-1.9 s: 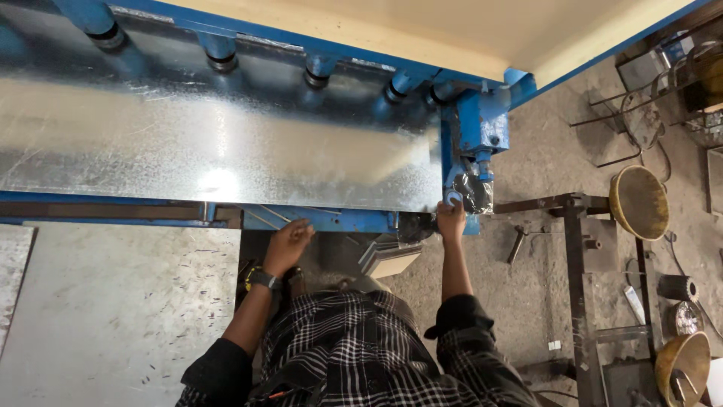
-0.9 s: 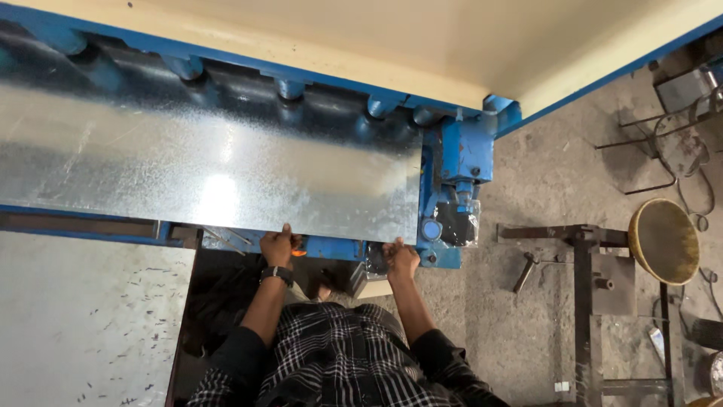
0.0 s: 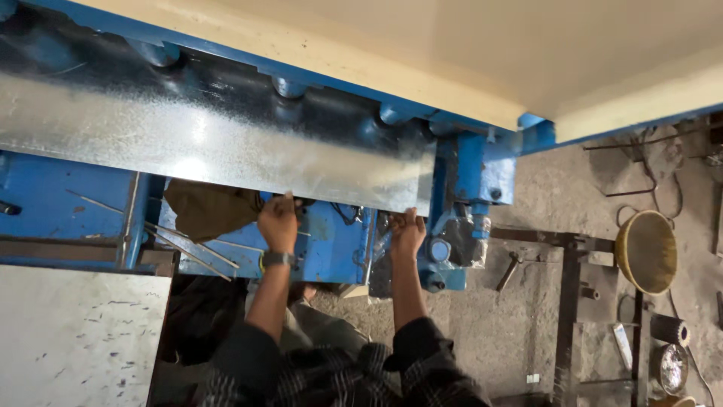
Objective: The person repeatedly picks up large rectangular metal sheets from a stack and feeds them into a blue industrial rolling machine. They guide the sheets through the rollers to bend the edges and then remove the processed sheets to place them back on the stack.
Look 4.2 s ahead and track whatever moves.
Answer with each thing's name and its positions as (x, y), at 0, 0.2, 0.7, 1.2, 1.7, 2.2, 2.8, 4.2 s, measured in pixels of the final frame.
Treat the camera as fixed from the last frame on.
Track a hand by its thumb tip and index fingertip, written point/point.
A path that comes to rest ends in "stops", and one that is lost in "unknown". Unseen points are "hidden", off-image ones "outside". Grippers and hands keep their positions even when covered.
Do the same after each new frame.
galvanized metal sheet: (215, 133) (223, 146) (245, 139) (243, 142) (244, 135) (248, 133) (251, 130) (207, 115)
left hand: (288, 193)/(288, 199) (314, 215)/(300, 208) (353, 196)/(344, 186) (354, 192)/(340, 185) (354, 185)/(340, 177) (354, 182)/(340, 175) (359, 182)/(343, 173) (358, 246)/(344, 207)
right hand: (414, 207)/(407, 212) (412, 215)/(404, 219) (425, 206)/(415, 207) (427, 199)/(410, 201) (422, 188)/(413, 188) (417, 183)/(402, 190) (413, 180)/(402, 192) (401, 173)/(394, 181)

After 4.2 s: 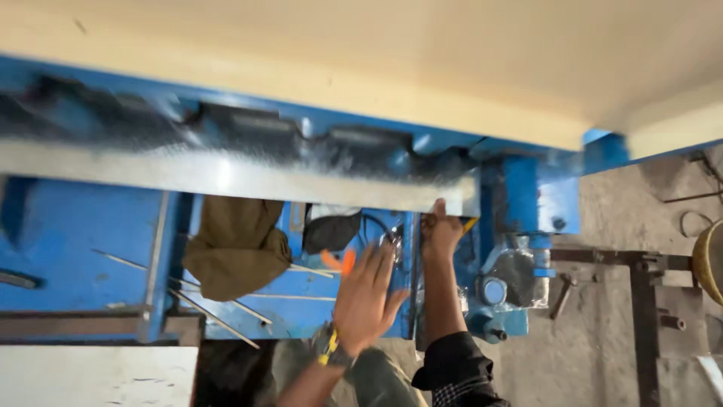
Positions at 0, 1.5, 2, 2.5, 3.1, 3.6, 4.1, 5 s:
galvanized metal sheet: (237, 161) (208, 153) (149, 134) (232, 153) (299, 135) (291, 161) (282, 271) outside
left hand: (408, 291)/(388, 248) (403, 244)/(375, 195) (385, 317)/(367, 296) outside outside outside outside outside
right hand: (440, 201)/(433, 210) (460, 185)/(465, 196) (429, 180)/(432, 184) (414, 188)/(421, 188) (421, 151)/(419, 156) (408, 204)/(408, 200) (386, 311)/(383, 312) (394, 387)/(390, 389)

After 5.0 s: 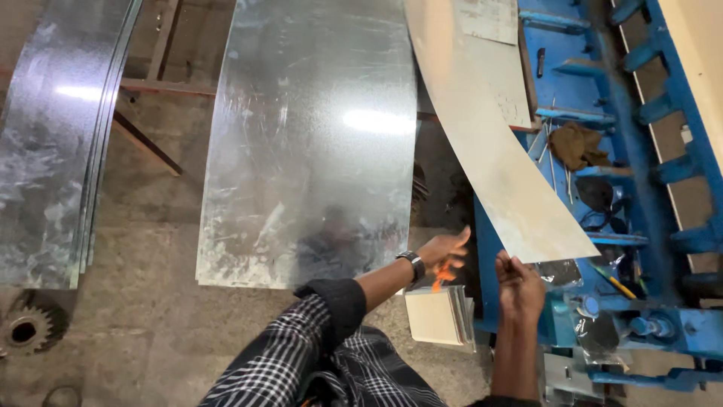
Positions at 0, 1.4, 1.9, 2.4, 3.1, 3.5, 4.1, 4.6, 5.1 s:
galvanized metal sheet: (314, 130) (314, 130) (414, 158) (419, 178) (398, 171) (414, 177) (371, 168) (390, 158) (411, 154)
left hand: (467, 231)/(463, 241) (4, 227)/outside (325, 278)/(309, 280) (334, 273)/(314, 287) (321, 273)/(310, 285) (305, 292)/(299, 302) (240, 253)/(260, 255) (266, 243)/(270, 267) (294, 250)/(296, 275)
right hand: (515, 260)/(513, 257) (389, 296)/(388, 294) (421, 296)/(412, 297) (485, 296)/(499, 305) (503, 274)/(514, 282) (531, 289)/(539, 300) (548, 238)/(533, 264) (549, 212)/(562, 236) (563, 203)/(577, 228)

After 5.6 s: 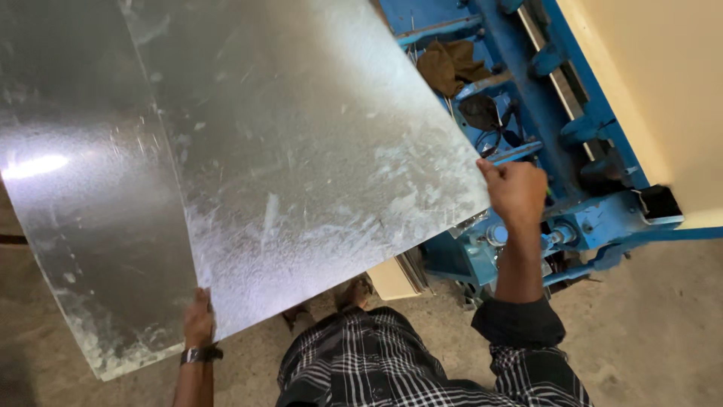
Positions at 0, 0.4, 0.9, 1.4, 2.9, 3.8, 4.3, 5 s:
galvanized metal sheet: (299, 141) (358, 116) (335, 78) (362, 60) (398, 31) (418, 14) (426, 59) (426, 45)
left hand: (204, 281)/(215, 298) (271, 229)/(275, 247) (290, 228)/(297, 248) (342, 207)/(351, 223) (406, 192)/(411, 202) (412, 145)/(405, 151) (407, 149)/(401, 159) (419, 150)/(417, 153)
right hand: (480, 160)/(497, 182) (548, 155)/(562, 166) (440, 268)/(438, 264) (398, 281)/(397, 282) (409, 216)/(412, 224) (441, 195)/(437, 208) (453, 198)/(461, 214) (445, 207)/(455, 217)

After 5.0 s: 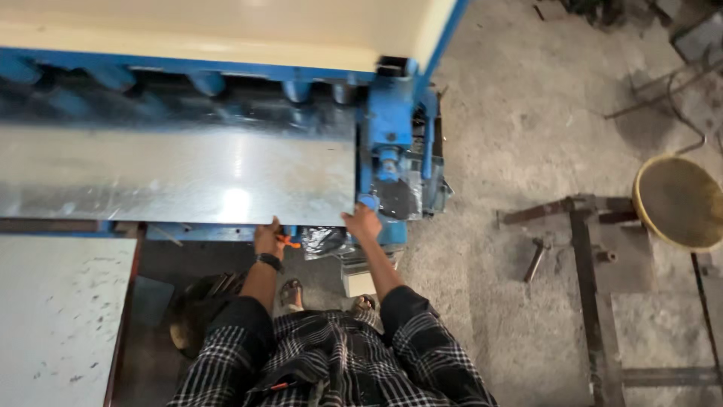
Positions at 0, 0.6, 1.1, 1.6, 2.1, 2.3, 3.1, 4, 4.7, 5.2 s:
galvanized metal sheet: (181, 158) (151, 156) (168, 158) (179, 156) (184, 154) (183, 157) (181, 165) (170, 157) (152, 144) (149, 146)
left hand: (276, 212)/(278, 216) (288, 212)/(288, 222) (288, 217)/(288, 221) (287, 216)/(287, 223) (286, 216)/(285, 223) (288, 215)/(286, 219) (289, 212)/(287, 215) (264, 195)/(244, 169) (271, 197)/(256, 174) (273, 197)/(259, 174)
right hand: (342, 214)/(356, 208) (349, 208)/(360, 213) (352, 209)/(362, 211) (351, 208)/(363, 213) (351, 205)/(361, 207) (349, 204)/(360, 206) (356, 206)/(367, 209) (353, 206)/(364, 210) (349, 200)/(360, 203) (348, 200)/(360, 203)

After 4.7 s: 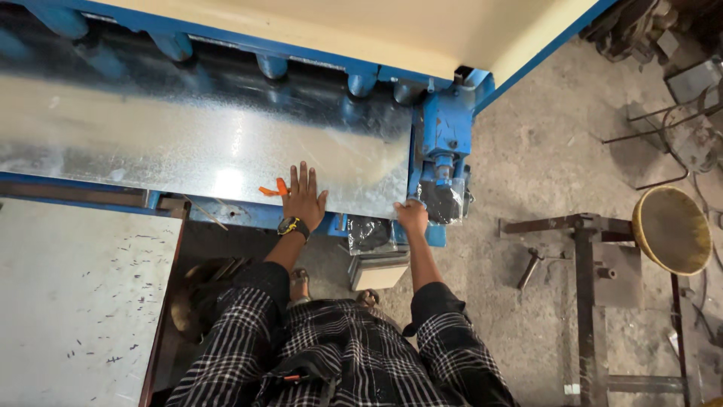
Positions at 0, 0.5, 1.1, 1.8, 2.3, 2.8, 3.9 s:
galvanized metal sheet: (209, 127) (206, 129) (190, 126) (187, 131) (190, 127) (189, 129) (202, 130)
left hand: (324, 192)/(311, 168) (325, 192)/(312, 168) (325, 195)/(310, 171) (324, 192)/(310, 167) (323, 197)/(309, 171) (311, 215)/(302, 185) (304, 212)/(302, 193)
right hand: (393, 202)/(402, 206) (394, 202)/(404, 206) (391, 202)/(401, 205) (392, 201)/(403, 207) (392, 203)/(403, 206) (382, 217)/(407, 197) (386, 222)/(396, 214)

